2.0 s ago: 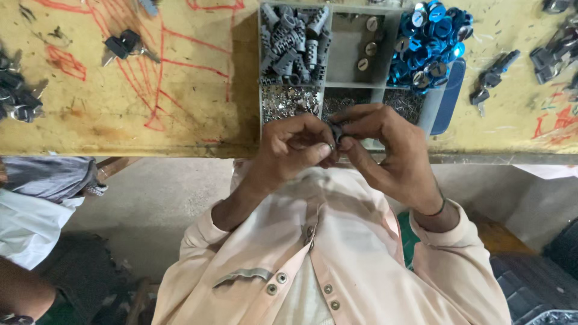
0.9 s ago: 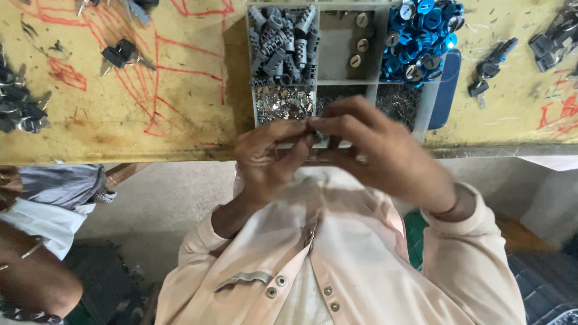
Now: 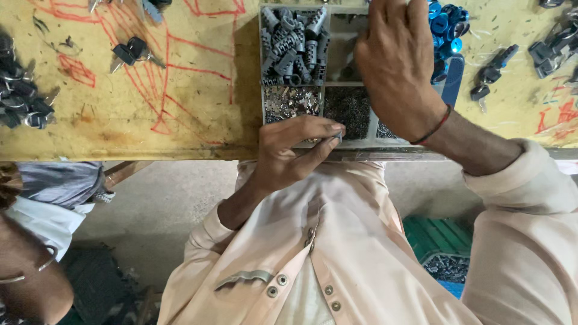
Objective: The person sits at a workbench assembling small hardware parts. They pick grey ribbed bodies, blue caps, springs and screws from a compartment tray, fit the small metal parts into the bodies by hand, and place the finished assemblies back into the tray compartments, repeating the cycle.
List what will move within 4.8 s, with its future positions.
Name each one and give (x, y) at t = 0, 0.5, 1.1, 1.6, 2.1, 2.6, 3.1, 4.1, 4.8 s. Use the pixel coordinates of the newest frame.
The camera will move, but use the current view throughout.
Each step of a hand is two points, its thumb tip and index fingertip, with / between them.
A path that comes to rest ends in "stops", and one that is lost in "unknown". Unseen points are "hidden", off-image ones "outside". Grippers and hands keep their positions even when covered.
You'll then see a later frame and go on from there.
grey ribbed lock cylinder: (338, 136) (342, 138) (359, 143) (359, 156) (358, 141) (343, 134) hidden hidden hidden
blue metal cap: (383, 87) (389, 107) (366, 144) (369, 158) (370, 142) (355, 137) hidden hidden hidden
black keys on ring with lock cylinder: (490, 75) (490, 75) (490, 75) (490, 75) (509, 103) (353, 116) hidden hidden hidden
left hand: (333, 140)/(334, 132) (336, 141)/(339, 132) (346, 159)/(352, 150) (356, 161)/(364, 144) (358, 148)/(370, 131) (352, 145)/(350, 120) (301, 140)/(295, 130) (314, 137)/(314, 125) (332, 144)/(348, 127)
right hand: (379, 57)/(385, 41) (386, 111)/(379, 99) (376, 147)/(364, 134) (374, 168)/(370, 132) (505, 118)/(521, 112) (348, 163)/(375, 122) (387, 122)/(404, 77) (344, 130)/(346, 120) (351, 141)/(354, 131)

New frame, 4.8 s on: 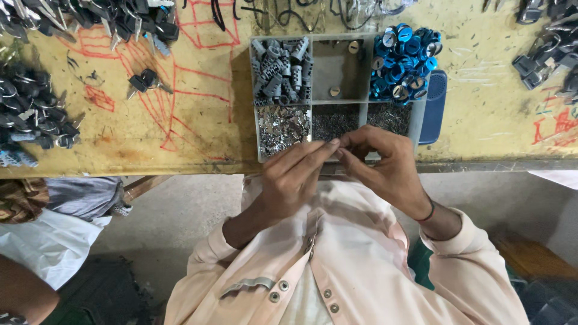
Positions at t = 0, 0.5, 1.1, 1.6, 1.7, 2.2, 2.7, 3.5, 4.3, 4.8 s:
small silver metal plate: hidden hidden hidden (341, 153) (343, 148) (340, 158) (339, 154) (349, 161) (337, 160) (330, 160)
left hand: (322, 157)/(334, 141) (318, 161)/(334, 145) (330, 155)/(333, 142) (332, 158)/(339, 138) (336, 155)/(336, 139) (337, 162)/(338, 160) (335, 156)/(336, 155) (340, 162)/(345, 157) (332, 171)/(335, 165) (324, 161)/(326, 160)
right hand: (341, 154)/(343, 144) (342, 155)/(340, 149) (350, 154)/(347, 148) (346, 151)/(351, 143) (349, 154)/(354, 145) (379, 148)/(385, 143) (376, 146)/(379, 139) (352, 165)/(359, 159) (348, 177)/(348, 153) (345, 81)/(341, 77)

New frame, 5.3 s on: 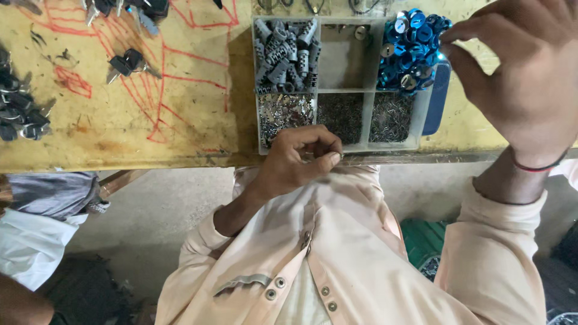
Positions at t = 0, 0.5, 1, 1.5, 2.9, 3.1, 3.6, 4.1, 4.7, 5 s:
blue cap with silver face: (361, 32) (386, 37) (416, 42) hidden hidden hidden hidden hidden hidden hidden
grey ribbed lock cylinder: hidden hidden hidden hidden (331, 142) (333, 142) (330, 147) (340, 151) (348, 145) (356, 149)
blue metal cap: hidden hidden hidden hidden hidden hidden hidden (408, 84) (408, 113) (365, 148)
left hand: (334, 158)/(336, 155) (334, 158)/(334, 155) (336, 162)/(336, 158) (332, 162)/(333, 159) (320, 147)/(316, 148) (323, 146)/(318, 148) (326, 144)/(318, 148) (334, 157)/(335, 145) (343, 161)/(348, 151) (346, 167)/(352, 157)
right hand: (459, 74)/(461, 68) (372, 53)/(377, 42) (432, 70)/(441, 58) (368, 53)/(368, 44) (329, 146)/(340, 125) (341, 144)/(333, 130) (356, 146)/(338, 136) (403, 94)/(415, 86) (409, 120)/(407, 101) (374, 158)/(369, 140)

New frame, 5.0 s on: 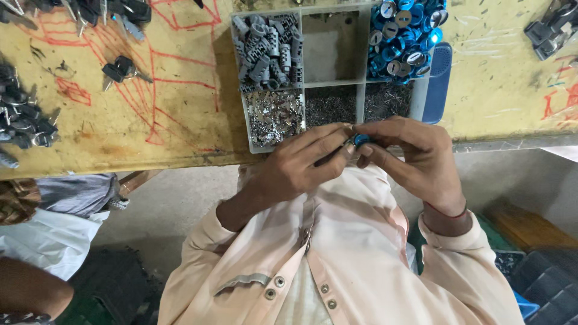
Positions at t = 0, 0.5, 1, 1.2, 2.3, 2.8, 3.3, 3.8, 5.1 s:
grey ribbed lock cylinder: (349, 142) (342, 154) (339, 145) (345, 151) hidden hidden hidden hidden hidden
blue metal cap: (359, 140) (349, 152) (348, 145) (353, 152) hidden hidden hidden hidden hidden
black keys on ring with lock cylinder: hidden hidden hidden (530, 103) hidden (498, 66) (495, 75) stops
small silver metal plate: hidden hidden hidden hidden hidden hidden hidden (294, 140) (341, 146)
left hand: (339, 161)/(344, 150) (341, 164)/(342, 151) (345, 154)/(349, 136) (347, 158)/(355, 139) (334, 154)/(346, 135) (286, 131)/(278, 124) (291, 137)/(289, 127) (294, 140)/(288, 134) (334, 148)/(335, 141)
right hand: (369, 151)/(363, 131) (360, 156)/(367, 131) (513, 46)/(536, 35) (501, 86)/(512, 75) (355, 158)/(346, 113) (469, 79)/(480, 64) (341, 117)/(343, 105) (344, 130)/(348, 122) (349, 142)/(364, 121)

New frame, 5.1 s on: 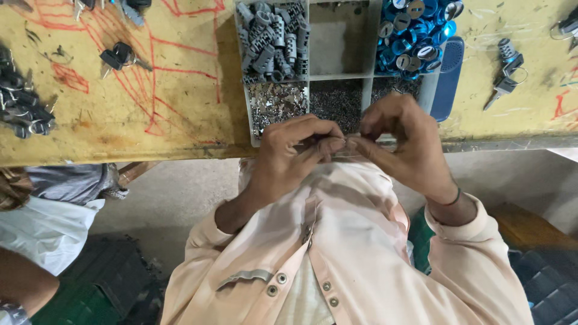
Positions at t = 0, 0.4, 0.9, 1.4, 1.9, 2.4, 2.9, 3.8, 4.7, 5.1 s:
grey ribbed lock cylinder: hidden hidden hidden hidden hidden hidden (326, 78) (335, 142) (356, 150) (355, 148)
blue metal cap: hidden hidden hidden hidden hidden hidden hidden hidden (434, 76) (364, 148)
small silver metal plate: (345, 142) (342, 146) (352, 134) (353, 141) (339, 156) (327, 155) (316, 139) hidden hidden hidden
left hand: (338, 143)/(339, 137) (338, 149)/(338, 143) (347, 139)/(346, 131) (345, 142)/(349, 135) (333, 160)/(335, 151) (321, 158)/(326, 152) (309, 140)/(313, 135) (329, 145)/(321, 143) (350, 161)/(352, 151) (347, 165)/(349, 155)
right hand: (354, 138)/(370, 117) (384, 117)/(393, 116) (386, 129)/(393, 123) (356, 146)/(363, 140) (345, 163)/(346, 156) (339, 159)/(338, 143) (330, 90)/(339, 61) (364, 140)/(343, 129) (440, 83)/(448, 80) (377, 156)/(368, 143)

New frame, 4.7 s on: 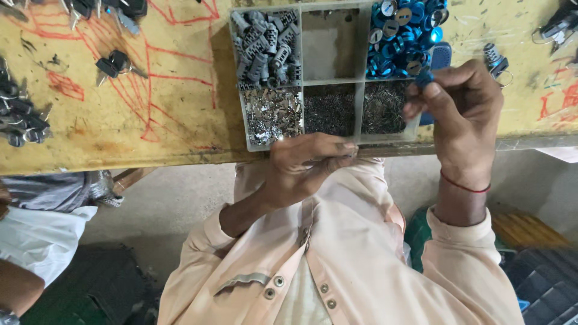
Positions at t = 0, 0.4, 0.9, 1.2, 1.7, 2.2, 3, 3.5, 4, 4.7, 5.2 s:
black keys on ring with lock cylinder: (498, 69) (498, 69) (498, 69) (498, 69) (495, 83) (352, 130) (335, 126) hidden hidden hidden hidden
grey ribbed lock cylinder: (350, 152) (350, 150) (347, 150) (342, 162) (336, 150) (336, 147) (329, 147) hidden hidden hidden hidden
blue metal cap: (424, 79) (359, 150) (354, 150) (349, 160) (345, 149) (343, 148) (341, 146) hidden hidden hidden hidden
left hand: (345, 162)/(347, 153) (342, 167)/(344, 157) (343, 163)/(341, 158) (344, 166)/(349, 145) (342, 157)/(346, 139) (329, 150)/(333, 133) (327, 152)/(327, 128) (288, 151)/(283, 141) (280, 129)/(274, 129) (330, 140)/(333, 128) (332, 146)/(339, 134)
right hand: (430, 86)/(437, 83) (371, 157)/(362, 145) (364, 152)/(359, 145) (354, 163)/(368, 141) (510, 90)/(538, 83) (351, 142)/(368, 128) (346, 150)/(355, 137) (366, 117)/(401, 69) (326, 131)/(332, 122) (348, 133)/(341, 134) (346, 137)/(341, 139)

